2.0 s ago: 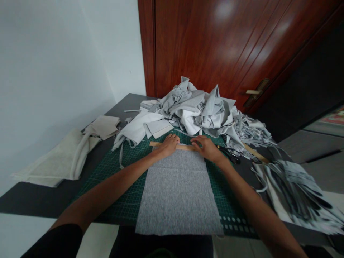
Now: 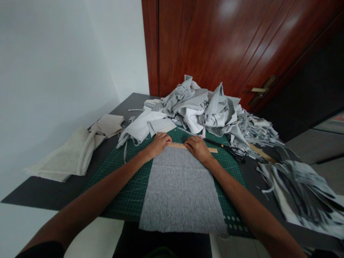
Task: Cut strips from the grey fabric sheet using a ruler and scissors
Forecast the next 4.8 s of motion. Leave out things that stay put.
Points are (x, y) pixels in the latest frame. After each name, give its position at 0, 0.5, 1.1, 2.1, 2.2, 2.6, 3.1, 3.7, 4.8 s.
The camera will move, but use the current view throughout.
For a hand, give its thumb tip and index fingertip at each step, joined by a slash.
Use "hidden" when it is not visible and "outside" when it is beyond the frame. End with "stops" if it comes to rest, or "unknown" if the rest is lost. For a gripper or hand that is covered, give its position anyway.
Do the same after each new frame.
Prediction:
left hand: (169, 142)/(171, 144) (172, 144)/(174, 144) (171, 143)/(173, 144) (172, 145)/(174, 148) (172, 147)/(178, 148) (175, 147)/(180, 147) (193, 147)/(194, 146) (193, 144)/(193, 146) (198, 144)/(197, 147)
right hand: (185, 144)/(184, 146) (189, 145)/(188, 146) (195, 145)/(195, 147) (195, 149)/(194, 149) (195, 149)/(193, 149) (194, 148)/(193, 149) (194, 149)/(194, 149) (196, 149)/(196, 148) (198, 148)/(197, 150)

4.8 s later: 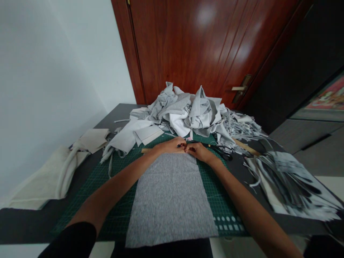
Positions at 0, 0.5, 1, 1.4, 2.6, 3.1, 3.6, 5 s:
black scissors: (217, 148) (217, 148) (217, 148) (211, 146) (222, 148) (213, 148) (206, 148) (201, 148)
right hand: (186, 151)/(186, 153) (194, 152)/(192, 151) (195, 152)/(193, 153) (211, 149)/(208, 149) (231, 157)/(231, 156) (226, 157)/(220, 153) (219, 155)/(213, 152) (212, 156)/(210, 152)

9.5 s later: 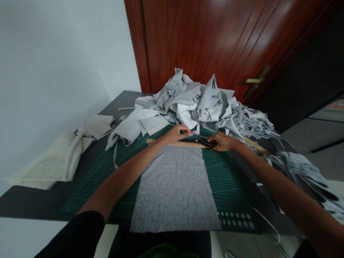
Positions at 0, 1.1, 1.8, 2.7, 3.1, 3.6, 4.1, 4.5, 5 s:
black scissors: (199, 141) (197, 141) (195, 141) (196, 142) (196, 142) (196, 141) (194, 142) stops
thin grey fabric strip: (188, 135) (188, 136) (185, 136) (185, 135) (184, 135) (183, 135) stops
right hand: (213, 149)/(214, 147) (209, 150)/(211, 147) (208, 150)/(209, 146) (208, 150)/(210, 147) (208, 149)/(210, 147) (208, 149)/(210, 147) (206, 149)/(208, 146) stops

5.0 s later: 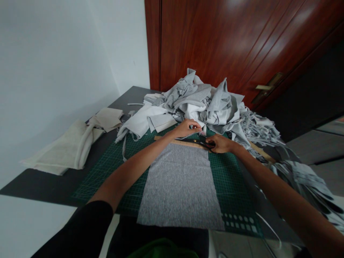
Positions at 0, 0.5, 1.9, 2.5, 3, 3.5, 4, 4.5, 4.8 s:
thin grey fabric strip: (189, 134) (189, 134) (188, 133) (188, 133) (188, 133) (189, 133) (188, 133) (183, 130) (183, 130)
left hand: (203, 130)/(201, 132) (202, 130)/(201, 132) (203, 129)/(202, 130) (204, 129)/(203, 131) (205, 128)/(203, 130) (205, 128)/(203, 130) (204, 127)/(203, 128) (201, 120)/(198, 122) (202, 122)/(198, 123)
right hand: (210, 150)/(212, 147) (210, 150)/(213, 147) (209, 150)/(213, 147) (206, 149)/(209, 147) (204, 149)/(207, 146) (205, 149)/(207, 147) (206, 148)/(208, 146) (205, 149)/(208, 146) (203, 148)/(206, 146)

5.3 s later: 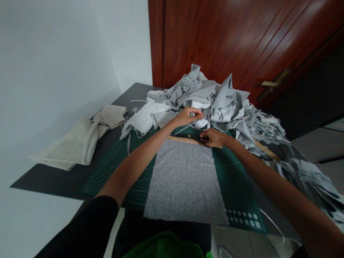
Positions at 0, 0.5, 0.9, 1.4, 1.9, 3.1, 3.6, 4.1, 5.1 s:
left hand: (207, 117)/(203, 119) (206, 115)/(203, 117) (206, 115)/(203, 117) (206, 115)/(202, 117) (206, 114)/(203, 115) (206, 111)/(202, 113) (207, 110)/(202, 113) (206, 110)/(202, 112) (205, 107)/(201, 110)

